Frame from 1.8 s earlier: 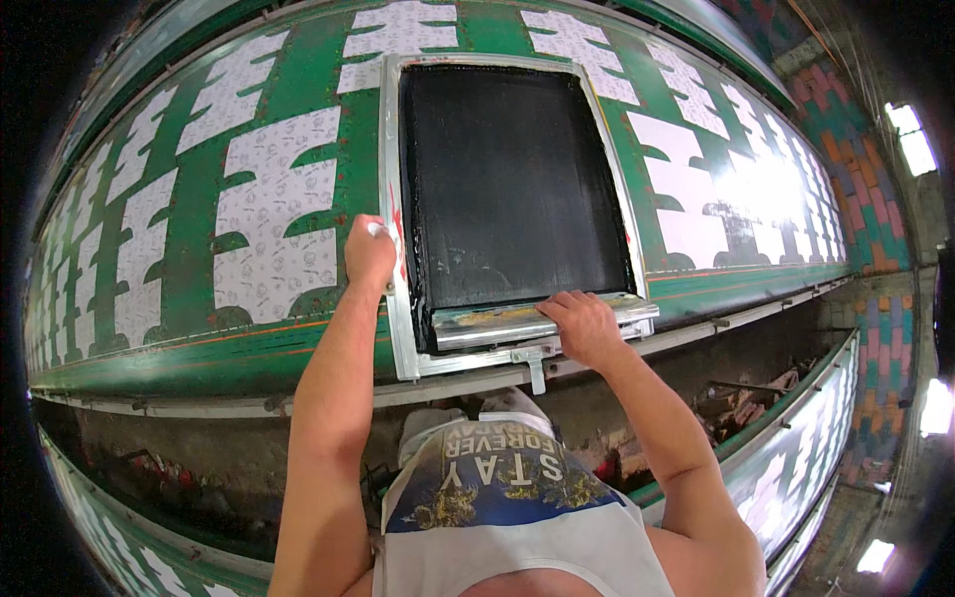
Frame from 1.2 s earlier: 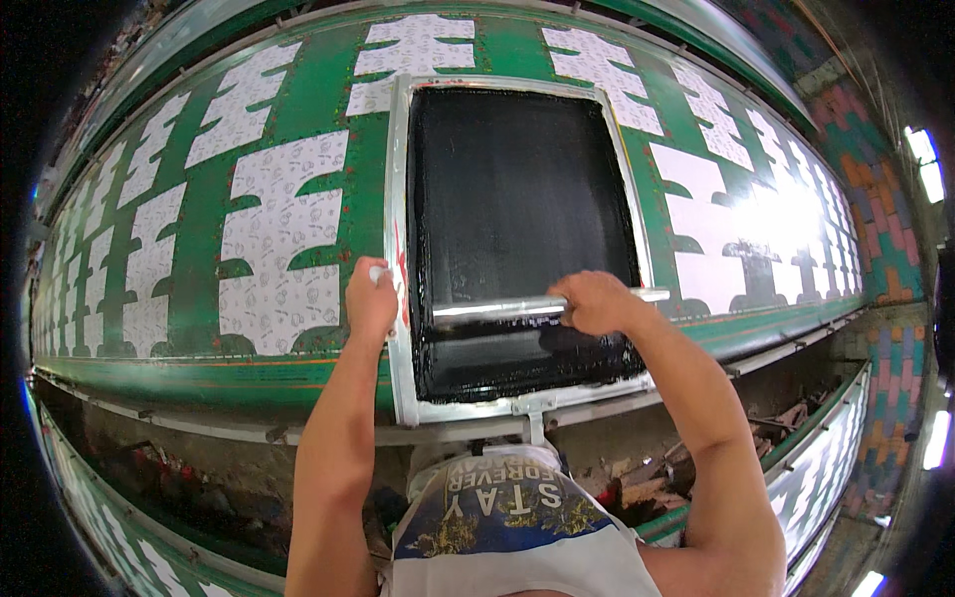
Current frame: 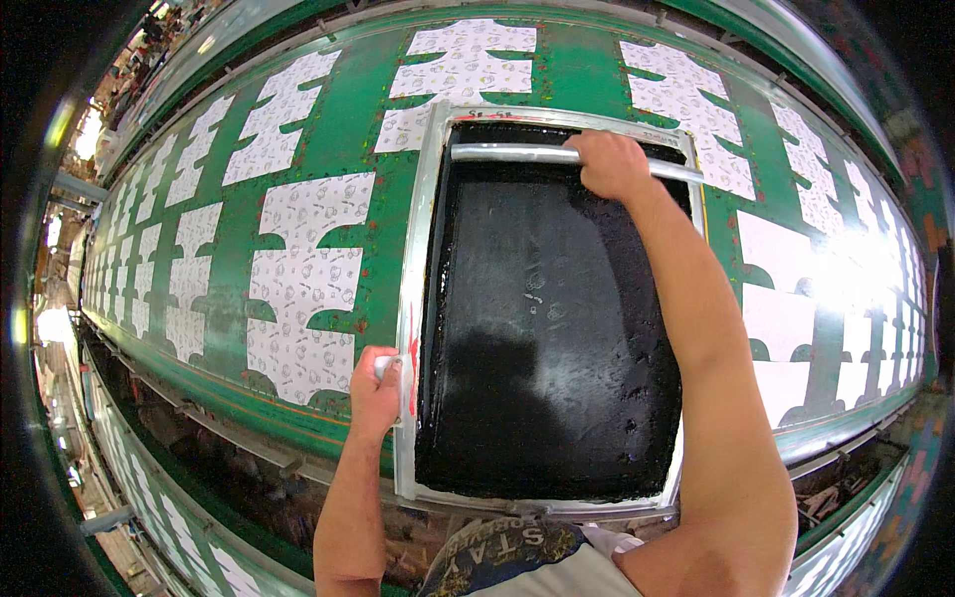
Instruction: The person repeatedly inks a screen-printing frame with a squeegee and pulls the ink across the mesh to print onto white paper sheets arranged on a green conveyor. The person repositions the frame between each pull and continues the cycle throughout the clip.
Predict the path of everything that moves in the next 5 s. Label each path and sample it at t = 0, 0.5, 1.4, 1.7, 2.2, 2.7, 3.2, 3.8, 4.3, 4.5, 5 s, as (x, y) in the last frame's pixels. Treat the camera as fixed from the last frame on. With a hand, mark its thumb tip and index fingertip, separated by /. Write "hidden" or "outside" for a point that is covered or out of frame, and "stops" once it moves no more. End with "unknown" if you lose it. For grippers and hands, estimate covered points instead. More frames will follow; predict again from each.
aluminium screen-printing frame with black inked mesh: (552, 306) (553, 310) (565, 327) (568, 321) (558, 298) (573, 321) (595, 320) (743, 326) (778, 333) (783, 333) (779, 342)
long metal squeegee: (579, 158) (578, 177) (555, 490) (551, 488) (553, 499) (554, 499) (570, 512) (729, 484) (766, 475) stops
left hand: (395, 365)/(395, 354) (396, 362)/(395, 352) (404, 335)/(402, 325) (400, 327)/(399, 317) (389, 319)/(373, 319) (385, 328)/(381, 335) (375, 325)/(377, 340) (587, 338)/(579, 336) (662, 357)/(651, 355) (673, 358)/(662, 355) (685, 357)/(666, 355)
right hand: (591, 162)/(578, 152) (588, 187)/(575, 176) (563, 493)/(552, 472) (560, 504)/(546, 477) (653, 495)/(670, 471) (657, 471)/(669, 450) (675, 485)/(684, 464) (774, 444)/(780, 431) (799, 440)/(802, 428) (800, 443)/(803, 427) (797, 446)/(809, 430)

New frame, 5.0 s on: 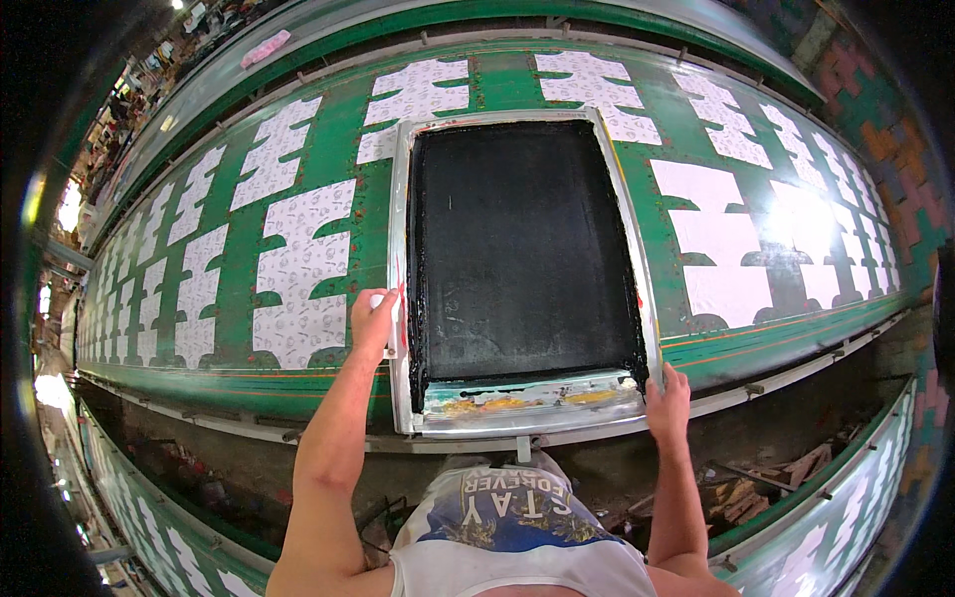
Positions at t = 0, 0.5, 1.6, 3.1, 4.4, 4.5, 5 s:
aluminium screen-printing frame with black inked mesh: (522, 258) (520, 257) (511, 254) (506, 250) (498, 256) (498, 256) (509, 253)
long metal squeegee: (534, 404) (536, 406) (614, 185) (554, 156) (484, 196) (476, 218) (470, 264)
left hand: (394, 292)/(386, 296) (395, 269)/(393, 265) (393, 280)/(396, 269) (393, 285)/(392, 273) (388, 284)/(388, 272) stops
right hand: (649, 386)/(666, 364) (569, 432)/(557, 403) (613, 186)/(626, 171) (558, 168)/(556, 147) (499, 195)/(469, 202) (487, 219)/(455, 227) (475, 275)/(468, 280)

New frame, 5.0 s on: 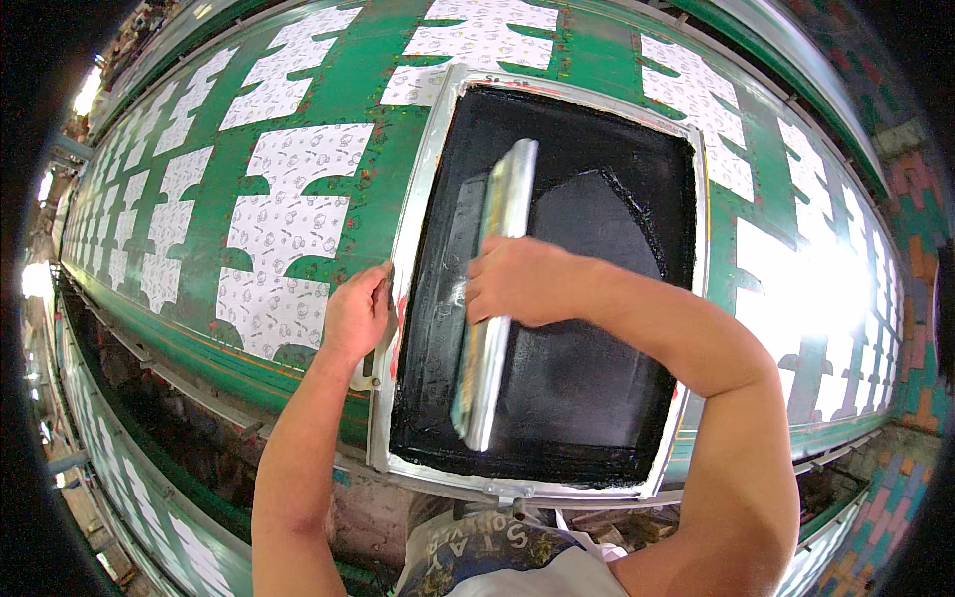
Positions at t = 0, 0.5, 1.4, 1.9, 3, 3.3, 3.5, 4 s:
aluminium screen-printing frame with black inked mesh: (549, 284) (546, 282) (549, 291) (556, 301) (545, 275) (561, 296) (567, 296) (620, 299)
long metal squeegee: (498, 291) (591, 139) (590, 223) (554, 414) (515, 461) (515, 466) (518, 473) (549, 481)
left hand: (382, 285)/(389, 264) (383, 285)/(388, 265) (385, 276)/(391, 260) (390, 262)/(395, 250) (369, 266)/(360, 269) (368, 278)/(368, 283) (368, 288)/(373, 288) (374, 266)/(379, 281)
right hand: (502, 311)/(492, 315) (607, 147)/(586, 129) (600, 238)/(578, 213) (558, 436)/(544, 413) (653, 458)/(671, 434) (644, 460)/(656, 439) (649, 456)/(655, 439) (685, 463)/(687, 447)

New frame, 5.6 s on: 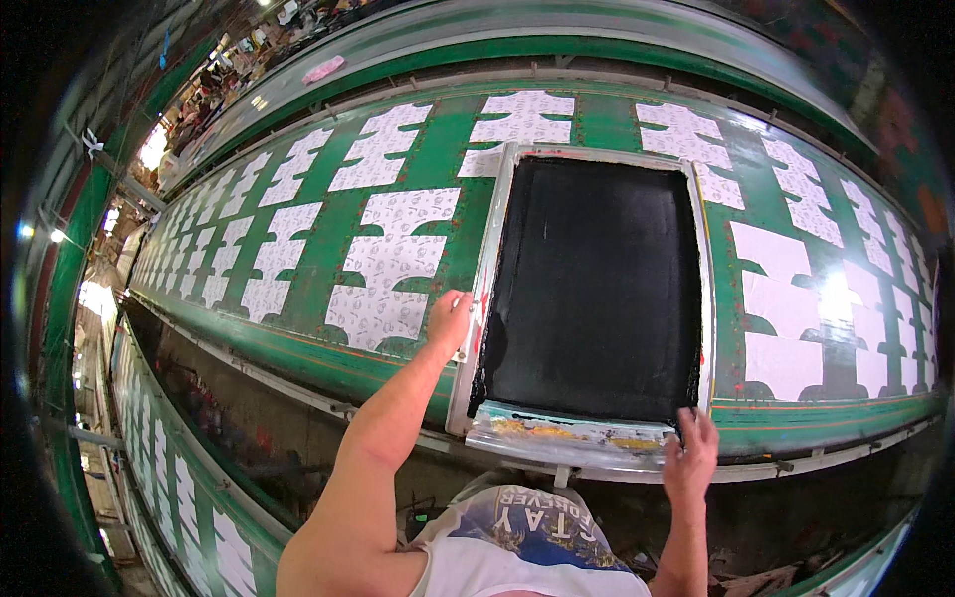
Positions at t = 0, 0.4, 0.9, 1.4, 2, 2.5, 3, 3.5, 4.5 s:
long metal squeegee: (573, 437) (582, 429) (597, 421) (617, 268) (614, 172) (613, 199) (611, 308) (598, 422) (579, 435)
right hand: (676, 444)/(684, 418) (611, 450)/(597, 428) (606, 435)/(595, 412) (631, 273)/(620, 266) (626, 174)/(610, 162) (624, 201)/(608, 192) (622, 311)/(608, 298) (607, 432)/(593, 410) (694, 430)/(704, 413)

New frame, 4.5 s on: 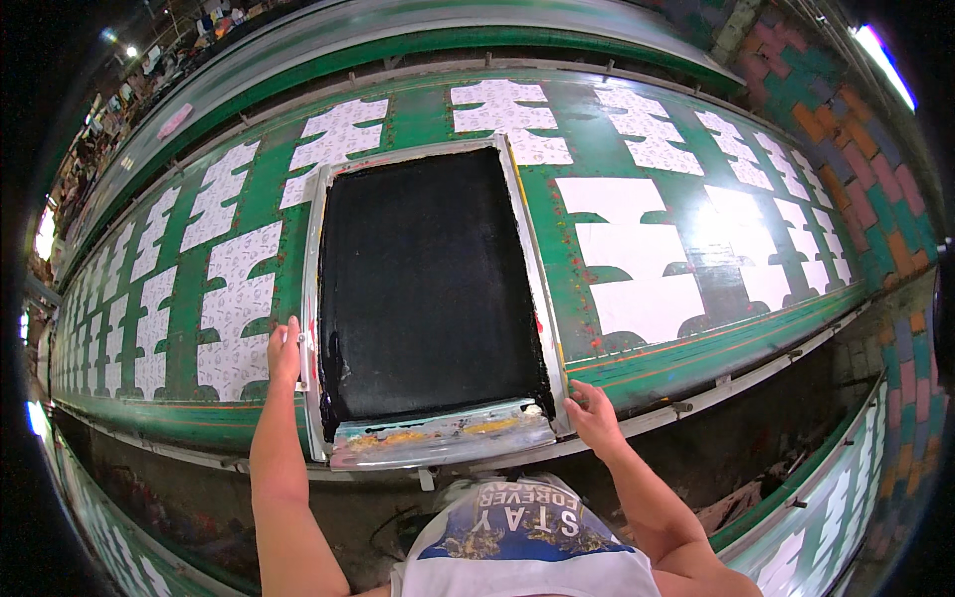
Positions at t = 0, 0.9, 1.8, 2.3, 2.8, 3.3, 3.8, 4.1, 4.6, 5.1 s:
aluminium screen-printing frame with black inked mesh: (428, 291) (475, 258) (632, 254) (637, 260) (632, 264) (631, 258) (631, 260) (631, 262) (627, 264) (620, 267)
long metal squeegee: (445, 437) (486, 421) (657, 388) (658, 388) (659, 385) (672, 336) (660, 347) (655, 344) (643, 278) (615, 159)
left hand: (292, 318)/(295, 335) (303, 291)/(315, 306) (523, 285)/(521, 295) (530, 286)/(521, 296) (541, 284)/(524, 297) (541, 281)/(526, 290) (541, 282)/(523, 293) (541, 282)/(522, 294) (528, 298)/(518, 297) (526, 309)/(520, 306)
right hand: (565, 402)/(572, 381) (615, 376)/(618, 364) (731, 350)/(729, 341) (734, 351)/(734, 336) (691, 402)/(683, 381) (685, 345)/(668, 327) (671, 352)/(651, 335) (663, 351)/(643, 334) (657, 288)/(636, 273) (611, 166)/(598, 149)

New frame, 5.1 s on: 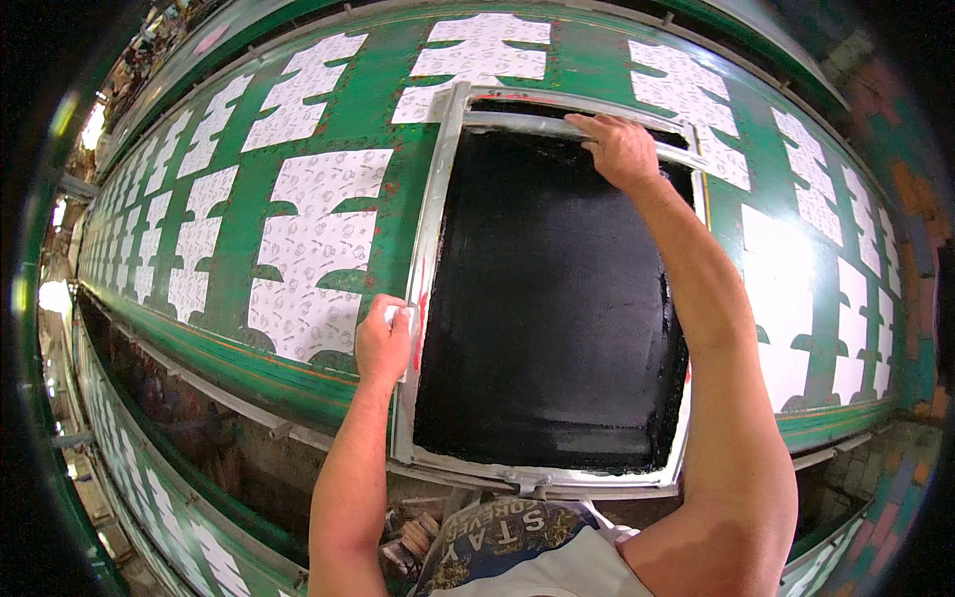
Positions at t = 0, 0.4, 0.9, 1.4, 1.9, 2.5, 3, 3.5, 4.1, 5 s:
aluminium screen-printing frame with black inked mesh: (555, 284) (550, 277) (559, 284) (561, 296) (571, 291) (563, 270) (580, 285) (599, 284) (750, 307) (780, 322)
long metal squeegee: (589, 133) (588, 112) (590, 181) (573, 371) (551, 454) (558, 471) (549, 461) (561, 469) (722, 461) (757, 451)
left hand: (401, 309)/(398, 303) (401, 311)/(397, 305) (401, 306)/(399, 301) (409, 283)/(405, 282) (412, 276)/(407, 274) (401, 279)/(383, 288) (392, 286)/(384, 293) (378, 278)/(383, 292) (597, 290)/(592, 302) (702, 328)/(684, 326)
right hand: (586, 142)/(569, 114) (608, 127)/(587, 106) (608, 192)/(593, 179) (594, 378)/(574, 357) (575, 470)/(552, 439) (655, 477)/(662, 452) (663, 450)/(669, 432) (687, 456)/(683, 441) (777, 427)/(775, 420) (805, 428)/(805, 416)

